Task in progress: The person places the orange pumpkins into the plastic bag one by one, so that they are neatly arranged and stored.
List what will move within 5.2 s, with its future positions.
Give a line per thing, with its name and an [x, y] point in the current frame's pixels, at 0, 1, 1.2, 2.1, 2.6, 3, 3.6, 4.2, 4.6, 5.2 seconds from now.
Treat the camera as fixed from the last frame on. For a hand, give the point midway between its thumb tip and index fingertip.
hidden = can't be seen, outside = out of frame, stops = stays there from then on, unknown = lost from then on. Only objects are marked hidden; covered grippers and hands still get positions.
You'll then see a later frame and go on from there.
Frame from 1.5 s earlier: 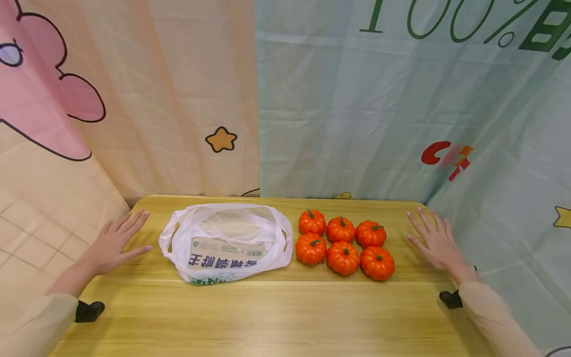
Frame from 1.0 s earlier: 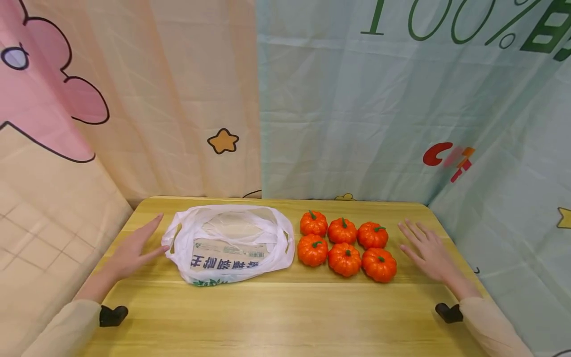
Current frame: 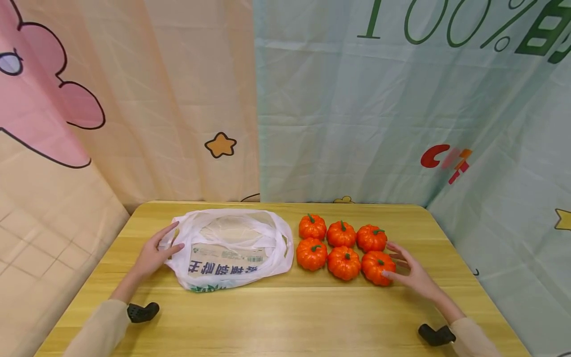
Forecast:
small orange pumpkin: [378, 268] [379, 267] [379, 267] [386, 257] [377, 247] [359, 240] [322, 238] [287, 239] [264, 240] [234, 235]
right hand: [385, 259] [378, 267] [378, 267] [386, 257] [377, 245] [358, 238] [320, 236] [284, 239] [260, 240] [229, 234]

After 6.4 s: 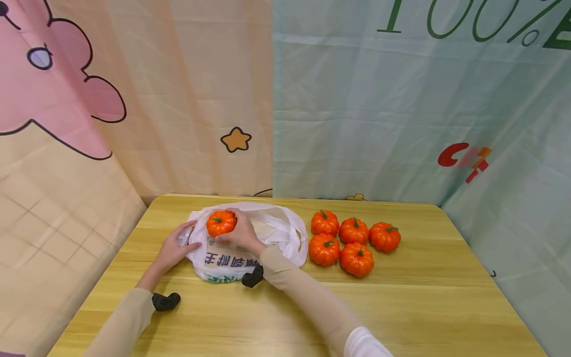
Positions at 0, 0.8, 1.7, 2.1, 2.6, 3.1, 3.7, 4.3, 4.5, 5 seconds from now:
right hand: [217, 224] [216, 223] [221, 225] [227, 221] [243, 219] [267, 219] [306, 221] [354, 224] [367, 226] [388, 230]

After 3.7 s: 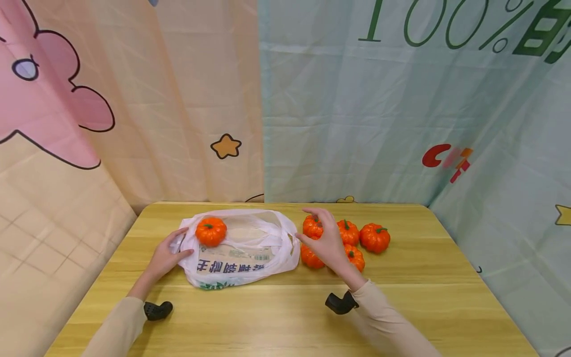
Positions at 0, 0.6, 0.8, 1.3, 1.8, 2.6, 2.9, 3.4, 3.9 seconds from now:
right hand: [297, 224] [344, 226] [356, 226] [377, 230] [383, 232] [377, 235] [377, 236] [381, 232] [376, 226]

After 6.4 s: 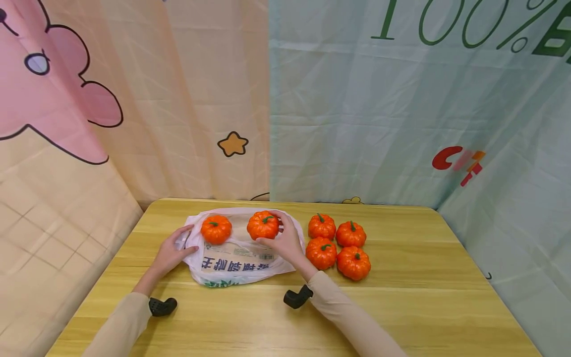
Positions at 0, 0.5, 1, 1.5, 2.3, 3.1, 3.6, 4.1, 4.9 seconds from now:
small orange pumpkin: [263, 226] [254, 226] [249, 226] stops
right hand: [260, 225] [250, 225] [245, 225] [244, 227] [243, 227] [248, 228] [264, 223] [301, 223] [357, 236]

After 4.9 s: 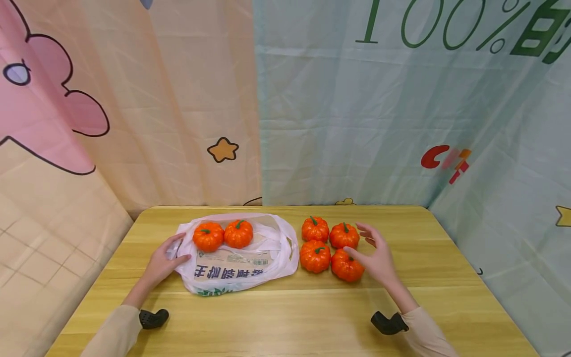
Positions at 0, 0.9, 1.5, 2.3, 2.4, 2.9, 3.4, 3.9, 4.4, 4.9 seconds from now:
small orange pumpkin: [347, 265] [347, 265] [347, 264] [355, 259] [356, 256] [336, 238] [302, 230] [279, 226] [267, 227] [265, 232]
right hand: [350, 237] [353, 255] [348, 261] [355, 256] [356, 252] [336, 237] [301, 230] [277, 224] [264, 225] [261, 230]

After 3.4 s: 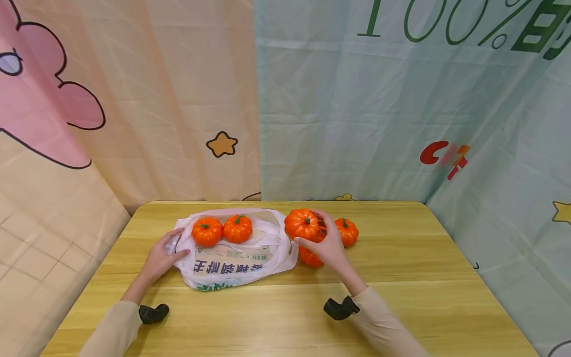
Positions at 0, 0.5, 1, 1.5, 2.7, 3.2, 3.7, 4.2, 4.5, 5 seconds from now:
small orange pumpkin: [302, 226] [279, 222] [267, 222] [265, 228] stops
right hand: [301, 225] [277, 220] [264, 221] [260, 226] [263, 227] [262, 227] [263, 227] [273, 225] [283, 225] [299, 232]

